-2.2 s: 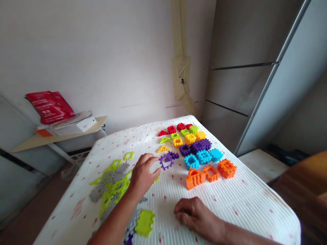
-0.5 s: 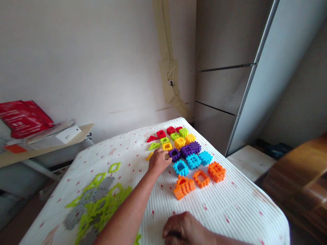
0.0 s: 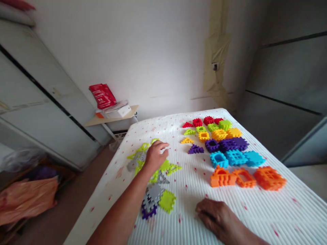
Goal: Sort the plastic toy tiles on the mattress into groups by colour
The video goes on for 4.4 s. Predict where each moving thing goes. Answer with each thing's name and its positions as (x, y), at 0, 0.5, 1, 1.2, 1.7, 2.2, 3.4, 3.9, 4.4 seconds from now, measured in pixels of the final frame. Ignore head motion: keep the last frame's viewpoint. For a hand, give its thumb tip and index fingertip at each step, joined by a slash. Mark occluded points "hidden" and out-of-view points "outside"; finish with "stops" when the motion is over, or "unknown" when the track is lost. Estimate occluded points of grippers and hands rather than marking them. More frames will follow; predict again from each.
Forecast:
purple square frame tile: (149, 213) (149, 213) (149, 213) (149, 213) (147, 192) (165, 183) (170, 162) (208, 140) (212, 142)
left hand: (166, 150)/(170, 147) (142, 215)/(141, 209) (144, 213)/(147, 210) (143, 210)/(147, 209) (136, 196)/(142, 194) (154, 190)/(156, 174) (161, 167)/(162, 161) (204, 144)/(204, 139) (206, 145)/(206, 141)
right hand: (200, 214)/(197, 219) (179, 222)/(180, 227) (161, 207)/(158, 203) (164, 199)/(158, 181) (160, 193)/(158, 188) (170, 181)/(174, 187) (186, 207)/(186, 211) (197, 216)/(198, 219) (193, 217)/(198, 220)

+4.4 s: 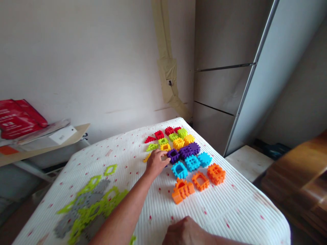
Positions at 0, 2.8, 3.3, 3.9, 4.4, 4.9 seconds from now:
left hand: (168, 158)/(168, 154) outside/(33, 240) (53, 238)/(57, 226) (67, 233)/(72, 223) (75, 227)/(81, 216) (104, 221)/(101, 212)

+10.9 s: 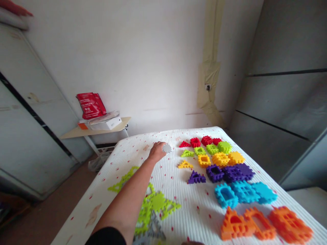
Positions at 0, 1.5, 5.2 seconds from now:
grey solid square tile: hidden (133, 186) (170, 148)
left hand: (163, 152)/(167, 145) (137, 169)/(142, 167) (172, 153)/(174, 147)

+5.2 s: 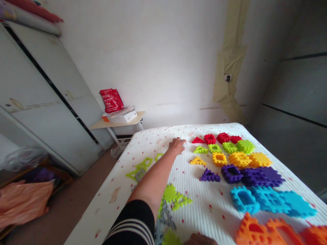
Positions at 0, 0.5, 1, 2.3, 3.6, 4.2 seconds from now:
grey square frame tile: hidden (140, 175) (140, 175) (138, 176) (177, 156) (180, 154)
left hand: (184, 148)/(186, 141) (143, 165)/(148, 162) (138, 179)/(137, 172) (138, 178)/(136, 173) (174, 161)/(177, 155) (176, 159)/(180, 154)

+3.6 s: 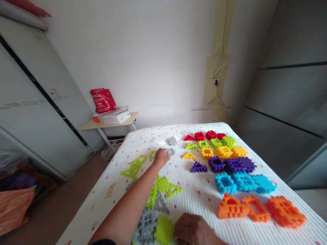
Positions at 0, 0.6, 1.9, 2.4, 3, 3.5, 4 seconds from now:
grey square frame tile: (130, 186) (130, 186) (127, 181) (168, 149) (166, 150) (171, 148) (172, 149)
left hand: (167, 157)/(169, 152) (169, 155)/(173, 151) (130, 185)/(132, 174) (166, 154)/(171, 146) (165, 156)/(167, 149) (167, 153)/(172, 146) (168, 154)/(173, 147)

